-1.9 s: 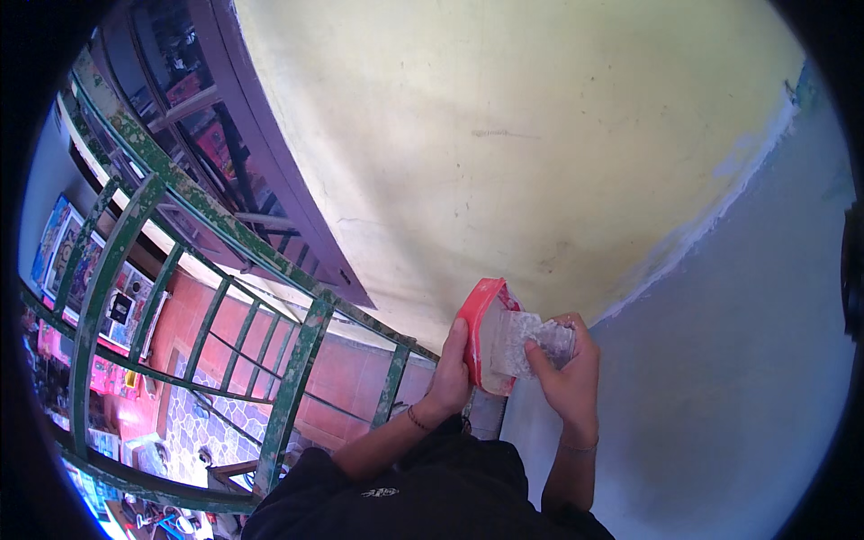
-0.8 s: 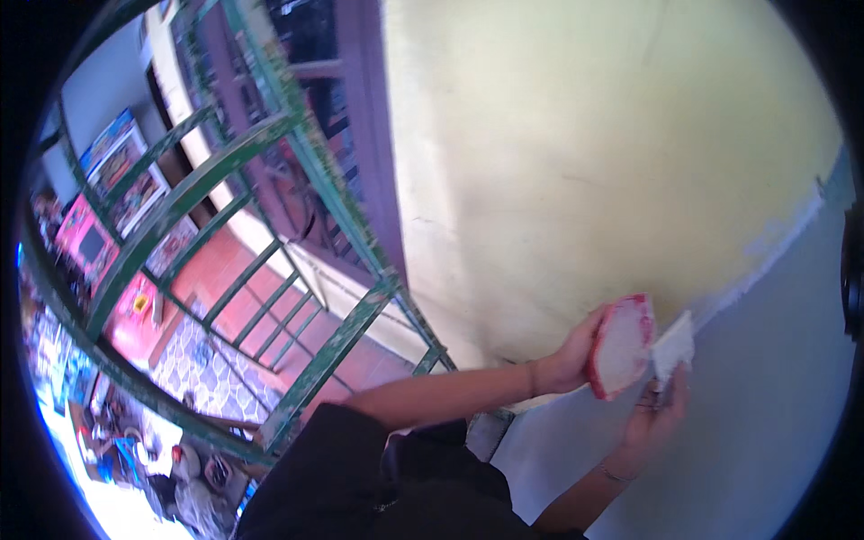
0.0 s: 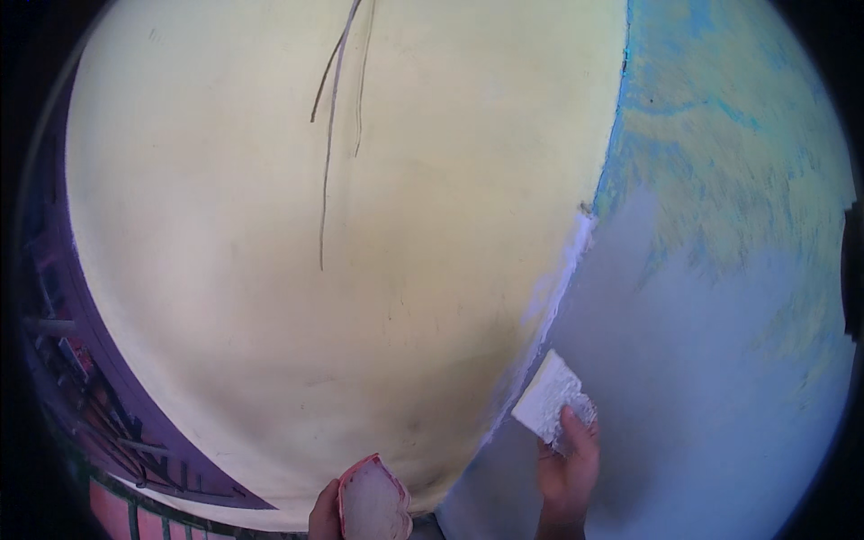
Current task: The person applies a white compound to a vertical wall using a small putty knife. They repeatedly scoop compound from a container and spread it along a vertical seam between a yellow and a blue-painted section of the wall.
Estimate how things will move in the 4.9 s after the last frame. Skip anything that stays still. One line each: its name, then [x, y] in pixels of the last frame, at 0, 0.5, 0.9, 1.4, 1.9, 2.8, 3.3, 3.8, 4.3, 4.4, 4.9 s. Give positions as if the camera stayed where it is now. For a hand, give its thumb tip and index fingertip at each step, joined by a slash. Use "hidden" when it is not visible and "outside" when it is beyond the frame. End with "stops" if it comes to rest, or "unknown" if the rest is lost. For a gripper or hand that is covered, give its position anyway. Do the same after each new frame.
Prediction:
red plastic container of white compound: [374, 502] outside outside outside outside outside outside outside outside stops
small flat putty knife: [553, 401] [549, 425] [697, 282] [669, 267] [624, 273] [581, 243] [565, 235] [601, 279] [589, 261] [584, 260] [578, 258]
left hand: [335, 481]/[370, 476] [235, 530]/[283, 536] [289, 519]/[328, 519] [282, 519]/[323, 530] [277, 528]/[312, 533] [230, 512]/[287, 536] [231, 511]/[281, 533] [232, 512]/[278, 530] [230, 515]/outside stops
right hand: [567, 413]/[573, 393] [585, 474]/[609, 414] [724, 292]/[724, 285] [673, 284]/[683, 287] [622, 284]/[637, 282] [559, 253]/[583, 251] [537, 240]/[576, 232] [588, 297]/[612, 289] [574, 278]/[594, 272] [568, 277]/[587, 269] [558, 267]/[578, 257]

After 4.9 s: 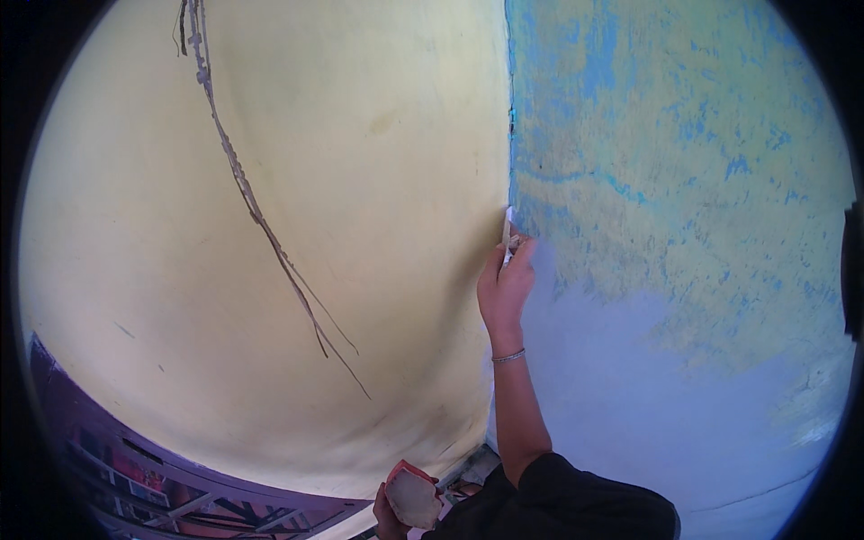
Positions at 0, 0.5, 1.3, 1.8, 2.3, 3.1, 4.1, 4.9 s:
small flat putty knife: [509, 238] [510, 246] [510, 285] [507, 271] [508, 235] [499, 212] [486, 202] [482, 200]
right hand: [498, 247]/[509, 237] [512, 263]/[524, 252] [530, 281]/[519, 274] [523, 257]/[510, 246] [528, 226]/[516, 219] [480, 229]/[518, 196] [463, 223]/[495, 192] [470, 226]/[498, 181]

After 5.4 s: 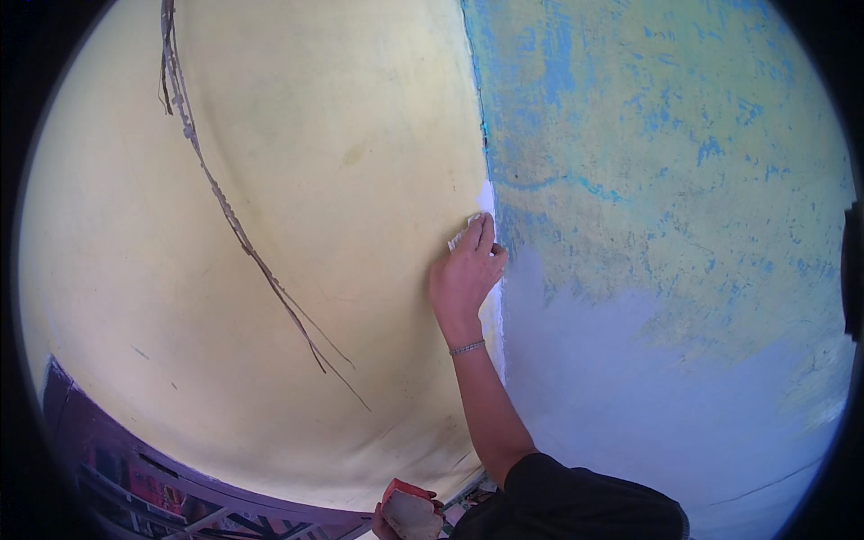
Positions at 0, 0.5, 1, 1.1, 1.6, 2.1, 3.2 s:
small flat putty knife: [470, 234] [498, 267] [493, 246] [493, 238] [488, 227] [497, 207] [510, 217]
right hand: [458, 257]/[482, 217] [495, 267]/[505, 252] [483, 214]/[482, 204] [486, 211]/[483, 201] [471, 244]/[500, 213] [493, 220]/[505, 199] [501, 233]/[524, 201]

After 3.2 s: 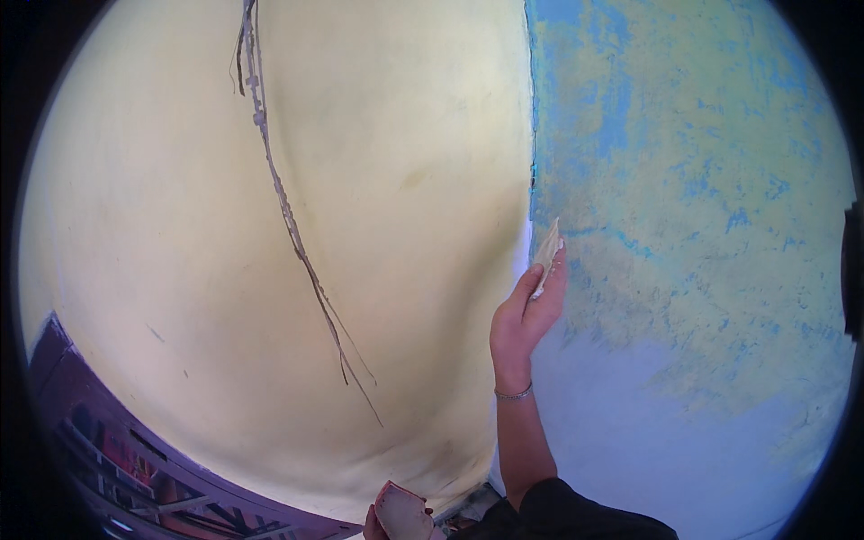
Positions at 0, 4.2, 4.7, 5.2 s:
small flat putty knife: [547, 256] [515, 228] [502, 262] [524, 290]
right hand: [537, 271]/[560, 243] [499, 255]/[529, 216] [496, 284]/[510, 250] [532, 286]/[530, 279]

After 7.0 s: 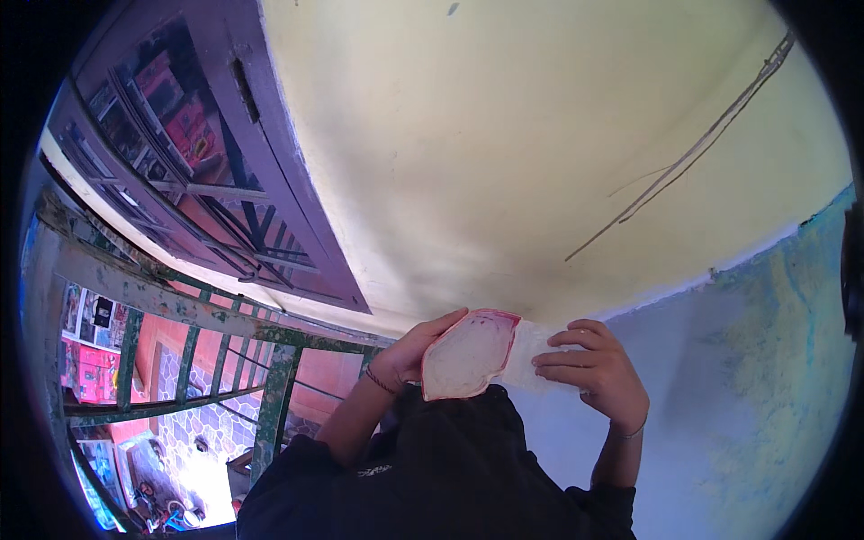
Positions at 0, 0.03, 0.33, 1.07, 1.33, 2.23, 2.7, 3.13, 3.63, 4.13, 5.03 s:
red plastic container of white compound: [468, 354] [469, 355] [470, 351] [471, 354] [463, 351] [478, 353] [486, 357] [483, 351] [485, 352] [487, 348] [467, 324]
small flat putty knife: [535, 355] [535, 354] [553, 341] [572, 324] [535, 328] [551, 321] [538, 321] [550, 331] [554, 322] [540, 344] [509, 317]
left hand: [458, 307]/[490, 326] [458, 308]/[489, 327] [453, 306]/[486, 323] [456, 308]/[489, 325] [452, 302]/[484, 315] [471, 300]/[501, 319] [486, 308]/[513, 327] [478, 300]/[506, 323] [484, 302]/[512, 323] [485, 299]/[512, 322] [445, 292]/[475, 280]
right hand: [571, 376]/[546, 371] [571, 375]/[546, 372] [580, 351]/[571, 341] [589, 340]/[584, 330] [561, 350]/[546, 349] [570, 332]/[573, 316] [572, 339]/[545, 321] [567, 329]/[557, 306] [565, 321]/[561, 294] [553, 335]/[552, 309] [526, 313]/[544, 296]

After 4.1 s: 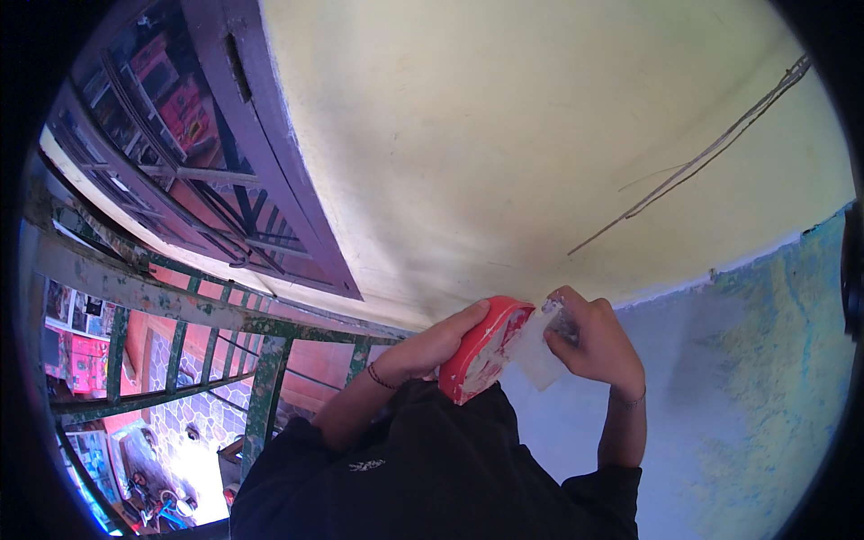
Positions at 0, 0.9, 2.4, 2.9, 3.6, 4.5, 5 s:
red plastic container of white compound: [485, 348] [464, 322] [450, 309] [451, 310] [448, 305] [448, 302] [443, 319]
small flat putty knife: [540, 346] [508, 317] [485, 312] [485, 311] [486, 312] [484, 309] [476, 324]
left hand: [484, 297]/[510, 321] [442, 289]/[472, 277] [423, 275]/[465, 275] [425, 275]/[467, 276] [424, 272]/[466, 273] [431, 262]/[470, 264] [420, 291]/[453, 288]
right hand: [553, 336]/[553, 309] [526, 312]/[544, 295] [808, 223]/[809, 219] [809, 224]/[808, 220] [772, 225]/[805, 221] [787, 209]/[792, 204] [805, 239]/[811, 229]

